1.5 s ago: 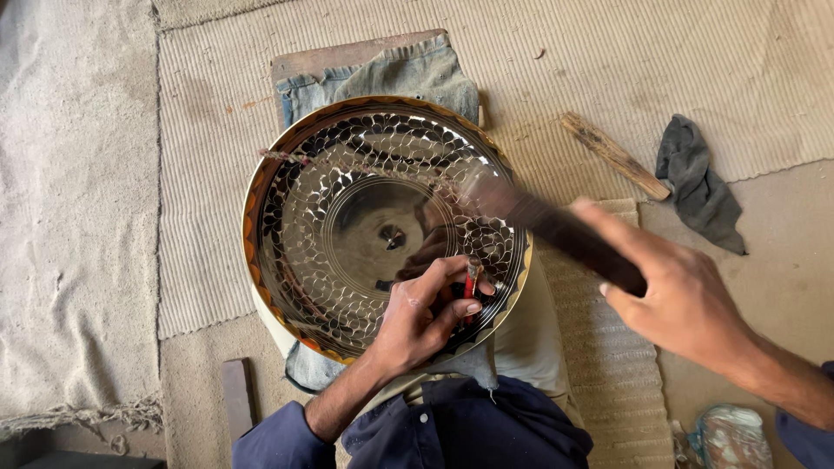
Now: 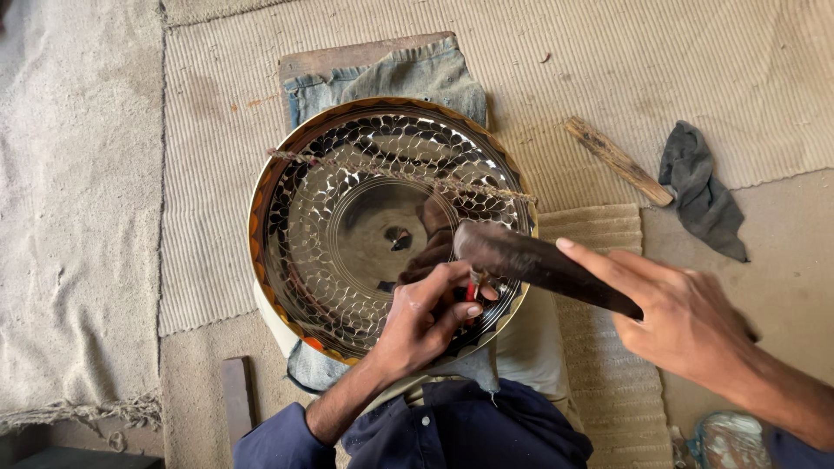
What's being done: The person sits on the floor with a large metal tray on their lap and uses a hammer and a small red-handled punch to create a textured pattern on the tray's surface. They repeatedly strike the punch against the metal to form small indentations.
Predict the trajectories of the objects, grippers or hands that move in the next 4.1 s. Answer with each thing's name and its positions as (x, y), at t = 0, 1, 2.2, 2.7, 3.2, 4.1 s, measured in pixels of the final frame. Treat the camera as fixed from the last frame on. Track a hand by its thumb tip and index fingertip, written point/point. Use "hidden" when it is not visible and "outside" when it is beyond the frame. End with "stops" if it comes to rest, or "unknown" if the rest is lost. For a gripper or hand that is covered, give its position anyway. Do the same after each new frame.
dark wooden mallet stick: (586, 280) (593, 278) (576, 267) (648, 311) (627, 314) (620, 272)
red-handled metal punch: (472, 292) (472, 292) (448, 291) (444, 292) (440, 294) (460, 276)
left hand: (474, 308)/(477, 269) (475, 312)/(474, 272) (459, 313)/(461, 276) outside/(550, 425) (453, 311)/(469, 269) (468, 301)/(458, 251)
right hand: (610, 297)/(574, 237) (600, 298)/(576, 231) (584, 315)/(601, 241) (558, 321)/(615, 285) (544, 329)/(590, 291) (575, 338)/(597, 309)

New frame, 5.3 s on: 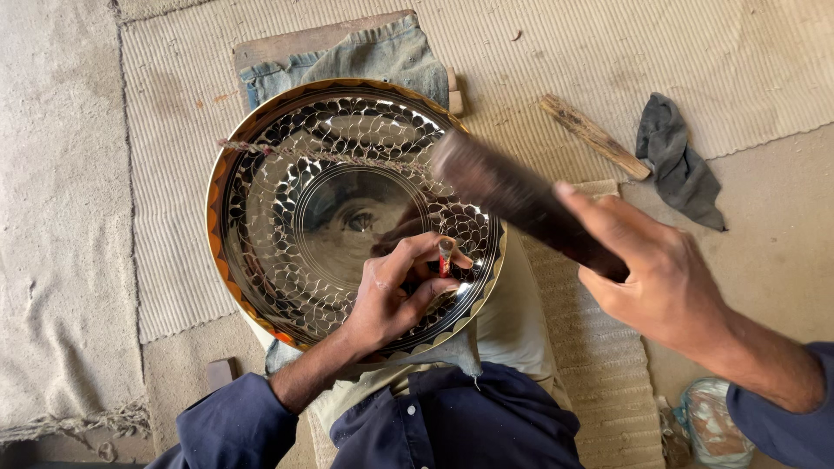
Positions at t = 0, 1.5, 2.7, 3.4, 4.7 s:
dark wooden mallet stick: (554, 219) (591, 185) (563, 210) (570, 241) (554, 207)
right hand: (583, 257)/(547, 202) (589, 238)/(613, 138) (588, 249)/(567, 186) (592, 255)/(543, 199) (588, 242)/(550, 193)

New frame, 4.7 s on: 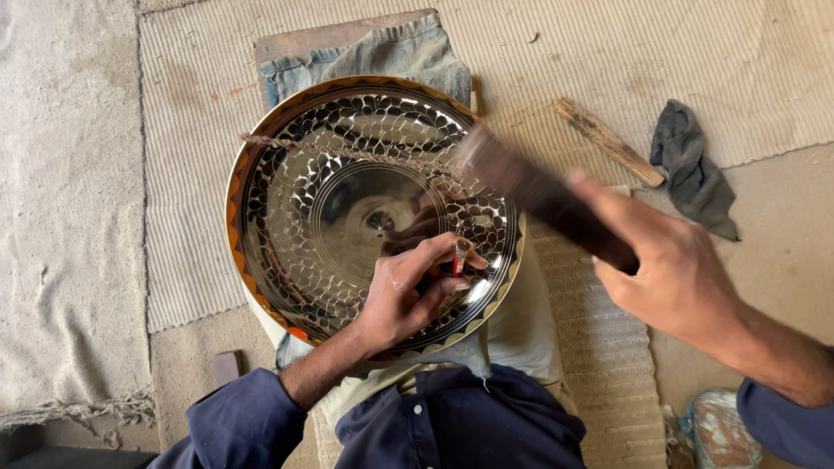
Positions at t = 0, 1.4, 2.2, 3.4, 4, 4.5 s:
dark wooden mallet stick: (567, 211) (582, 261) (574, 263) (565, 250) (570, 240) (570, 254)
right hand: (600, 248)/(563, 197) (592, 267)/(585, 215) (593, 281)/(571, 222) (593, 273)/(595, 207) (598, 271)/(565, 214) (601, 273)/(581, 221)

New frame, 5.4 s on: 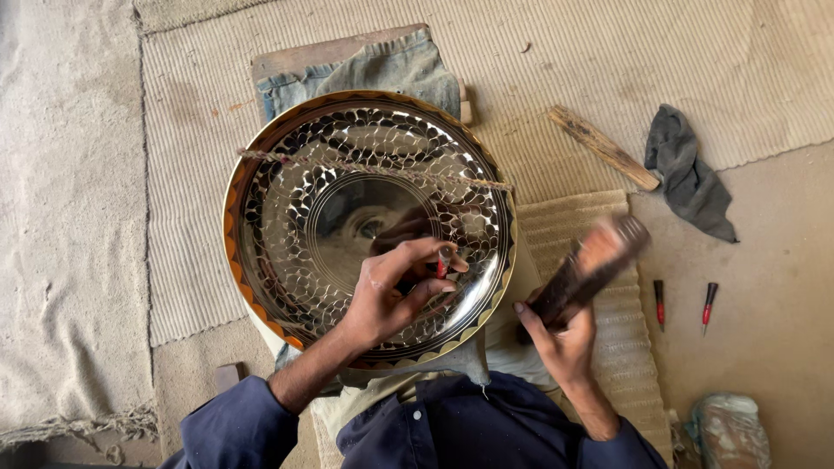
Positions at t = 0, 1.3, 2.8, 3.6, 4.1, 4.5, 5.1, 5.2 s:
dark wooden mallet stick: (582, 278) (568, 258) (572, 263) (554, 240) (564, 265) (544, 253) (676, 232) (738, 278)
red-handled metal punch: (442, 266) (450, 266) (450, 273) (450, 269) (446, 275) (430, 252) (448, 265) (449, 266)
left hand: (449, 285)/(449, 240) (451, 286)/(458, 244) (451, 290)/(457, 242) (451, 291)/(458, 253) (448, 292)/(458, 260) (440, 274)/(441, 236) (451, 283)/(461, 243) (451, 285)/(464, 247)
right hand: (523, 306)/(551, 282) (583, 276)/(565, 220) (597, 268)/(542, 226) (577, 268)/(575, 204) (590, 271)/(548, 231) (550, 292)/(571, 236) (600, 295)/(662, 254) (610, 288)/(680, 244)

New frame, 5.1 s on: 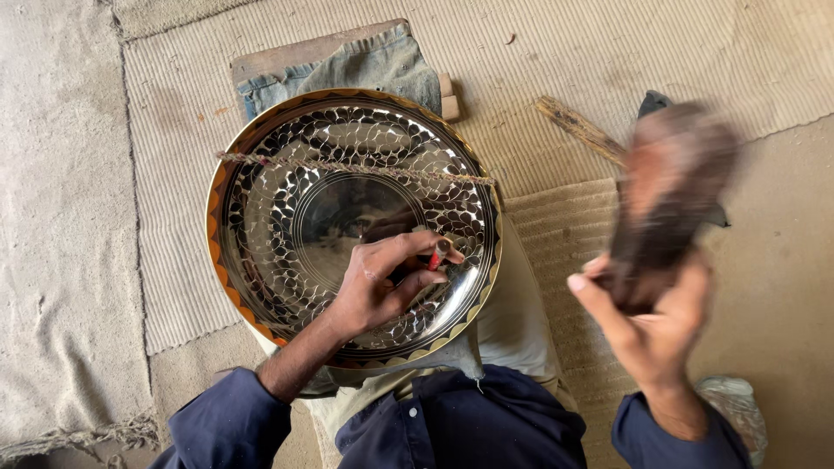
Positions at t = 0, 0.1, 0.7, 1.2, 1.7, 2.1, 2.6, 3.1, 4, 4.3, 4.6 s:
dark wooden mallet stick: (662, 215) (724, 257) (554, 196) (542, 243) (544, 238) (560, 246) (564, 224) (574, 274) (728, 221) (543, 207) (561, 232)
red-handled metal punch: (437, 258) (438, 259) (441, 255) (438, 259) (442, 257) (440, 260) (434, 253) (400, 233) (432, 245) stops
left hand: (441, 276)/(448, 235) (441, 278)/(451, 239) (440, 278)/(443, 239) (443, 275)/(446, 234) (442, 275)/(448, 240) (441, 276)/(444, 234) (439, 275)/(442, 236) (411, 253)/(408, 220) (441, 265)/(436, 224) stops
right hand: (589, 282)/(649, 238) (599, 274)/(666, 226) (566, 267)/(567, 195) (579, 258)/(553, 206) (585, 259)/(571, 196) (582, 259)/(574, 201) (582, 268)/(583, 199) (529, 298)/(556, 283) (600, 257)/(672, 198) (578, 240)/(562, 183) (596, 225)/(530, 202)

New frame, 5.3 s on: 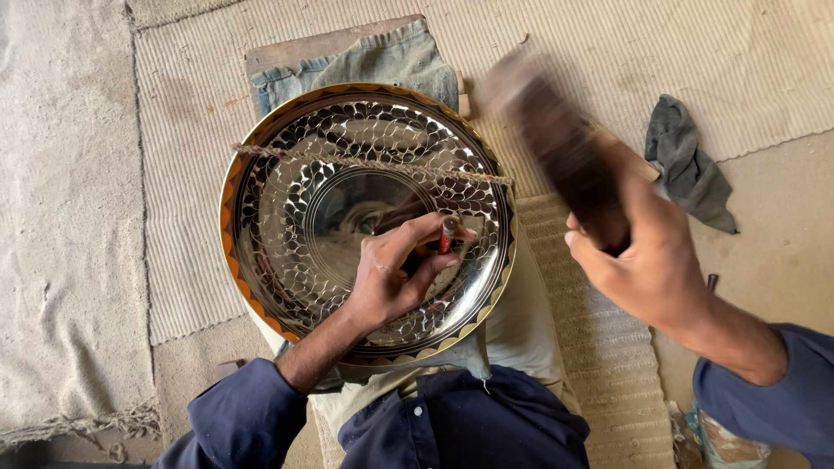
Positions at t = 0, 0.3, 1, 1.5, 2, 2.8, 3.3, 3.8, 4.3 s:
dark wooden mallet stick: (576, 169) (539, 190) (565, 225) (546, 240) (613, 265) (561, 217) (565, 238) (552, 205) (570, 178)
red-handled metal punch: (446, 240) (446, 239) (444, 245) (429, 232) (456, 254) (450, 268) (454, 266) stops
left hand: (453, 259)/(451, 215) (452, 259)/(450, 221) (451, 260)/(453, 220) (441, 251)/(441, 214) (462, 279)/(460, 229) (461, 292)/(450, 240) (465, 290)/(457, 243) stops
right hand: (577, 227)/(572, 157) (569, 223)/(562, 165) (591, 225)/(538, 191) (567, 260)/(577, 211) (555, 311)/(581, 290) (583, 273)/(604, 186) (597, 261)/(551, 208) (596, 259)/(568, 174) (596, 253)/(589, 153)

